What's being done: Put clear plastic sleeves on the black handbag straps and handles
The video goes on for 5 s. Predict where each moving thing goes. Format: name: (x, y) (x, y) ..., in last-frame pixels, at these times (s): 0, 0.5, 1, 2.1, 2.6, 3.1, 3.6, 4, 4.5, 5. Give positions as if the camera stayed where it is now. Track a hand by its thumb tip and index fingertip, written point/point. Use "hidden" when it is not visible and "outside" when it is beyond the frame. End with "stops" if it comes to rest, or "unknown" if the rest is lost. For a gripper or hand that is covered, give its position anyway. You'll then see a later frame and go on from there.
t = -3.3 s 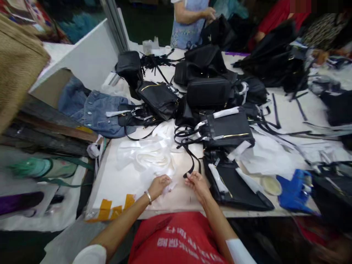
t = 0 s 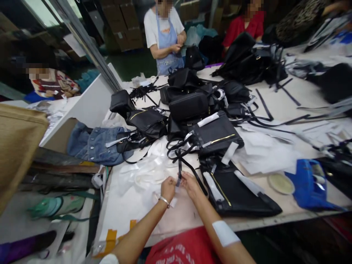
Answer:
black handbag with gold zipper and long straps: (237, 191) (236, 189) (235, 190) (234, 192) (234, 191) (233, 188) stops
long clear plastic sleeve: (175, 191) (177, 188) (173, 188) (178, 195) (177, 195) (168, 193) (168, 194) (168, 195) (171, 196) (174, 196)
left hand: (176, 181)/(176, 185) (177, 177)/(177, 181) (168, 179)/(169, 176) (180, 195)/(178, 199) (180, 194)/(178, 199) (167, 191)/(169, 196) (167, 193)/(170, 197) (167, 194)/(170, 197) (170, 194)/(170, 195) (174, 194)/(173, 195)
right hand: (182, 173)/(181, 173) (182, 176)/(182, 177) (183, 181)/(184, 181) (184, 193)/(185, 196) (183, 188)/(183, 193) (191, 184)/(191, 184) (182, 181)/(184, 182) (182, 181)/(184, 183) (181, 184)/(184, 187) (179, 190)/(181, 192)

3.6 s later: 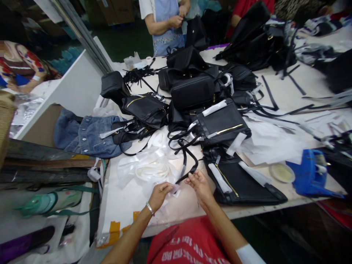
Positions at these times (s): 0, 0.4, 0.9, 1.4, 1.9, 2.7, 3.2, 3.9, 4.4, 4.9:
black handbag with gold zipper and long straps: (240, 180) (240, 180) (239, 180) (239, 180) (240, 180) (240, 178) (241, 181) (242, 180) (248, 184) (265, 201)
long clear plastic sleeve: (174, 188) (174, 189) (176, 189) (180, 190) (181, 188) (184, 180) (186, 177) (186, 170) (190, 194) (208, 212)
left hand: (173, 187)/(175, 191) (173, 188)/(175, 191) (175, 188)/(175, 188) (180, 188)/(178, 188) (180, 183)/(179, 186) (183, 178)/(183, 181) (185, 174)/(184, 177) (185, 165)/(185, 167) (189, 187)/(190, 190) (204, 202)/(202, 193)
right hand: (190, 175)/(191, 176) (190, 175)/(191, 177) (189, 178)/(190, 180) (186, 184)/(188, 186) (189, 179)/(191, 182) (189, 174)/(186, 176) (191, 168)/(188, 170) (187, 164)/(187, 164) (192, 193)/(184, 184) (212, 207)/(207, 194)

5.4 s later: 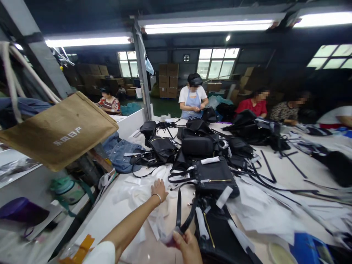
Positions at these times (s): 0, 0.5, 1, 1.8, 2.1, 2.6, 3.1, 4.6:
black handbag with gold zipper and long straps: (223, 235) (213, 227) (204, 219) outside (237, 256) (231, 250) (219, 234) (227, 224)
long clear plastic sleeve: (161, 224) (163, 234) (186, 256) outside outside outside (155, 262) (179, 236)
left hand: (167, 194)/(162, 181) (163, 181)/(162, 174) (169, 180)/(165, 172) outside outside (165, 252)/outside (161, 238)/(165, 257) (181, 218)/(181, 226)

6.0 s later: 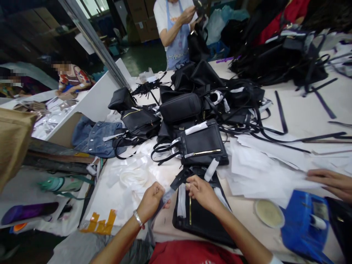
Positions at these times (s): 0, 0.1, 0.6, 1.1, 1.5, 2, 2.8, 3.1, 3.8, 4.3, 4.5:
black handbag with gold zipper and long straps: (203, 216) (203, 211) (205, 206) (207, 200) (208, 202) (210, 197) stops
long clear plastic sleeve: (159, 209) (160, 208) (166, 203) (169, 201) (171, 198) (175, 193) (178, 191) stops
left hand: (167, 189)/(164, 193) (167, 186)/(165, 190) (178, 176)/(176, 179) (181, 178)/(179, 181) (182, 173)/(180, 177) (183, 173)/(181, 177) (187, 171)/(185, 175) (186, 170)/(185, 174) stops
right hand: (186, 185)/(186, 181) (191, 180)/(188, 172) (187, 179)/(184, 178) (191, 164)/(183, 160) (194, 171)/(192, 173) (197, 169)/(194, 171) (191, 171)/(188, 173) (193, 168)/(188, 167) (201, 171)/(195, 170) (202, 175)/(193, 163) (201, 174)/(192, 167)

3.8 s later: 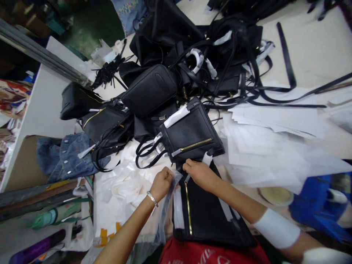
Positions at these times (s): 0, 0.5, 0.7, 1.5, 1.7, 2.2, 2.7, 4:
black handbag with gold zipper and long straps: (203, 208) (204, 207) (205, 206) (205, 206) (206, 206) (206, 207) (206, 208) (204, 215)
left hand: (172, 175)/(173, 177) (174, 175)/(174, 178) (173, 175)/(174, 177) (176, 171)/(177, 173) (178, 170)/(180, 172) (183, 169)/(183, 171) (191, 168)/(191, 169) (167, 249)/(166, 244)
right hand: (192, 173)/(185, 173) (195, 175)/(181, 163) (193, 175)/(181, 169) (192, 175)/(185, 163) (192, 175)/(184, 168) (202, 171)/(195, 170) (202, 171)/(197, 163) (195, 178)/(191, 176)

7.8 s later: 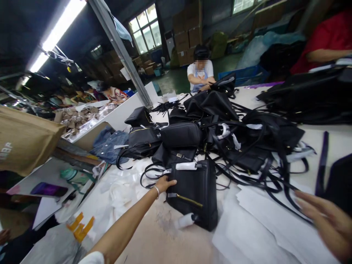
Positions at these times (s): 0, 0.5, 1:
black handbag with gold zipper and loop handles: (191, 192) (157, 211) outside
left hand: (177, 181)/(172, 181) (151, 188)/(149, 188) (150, 227)/(156, 216)

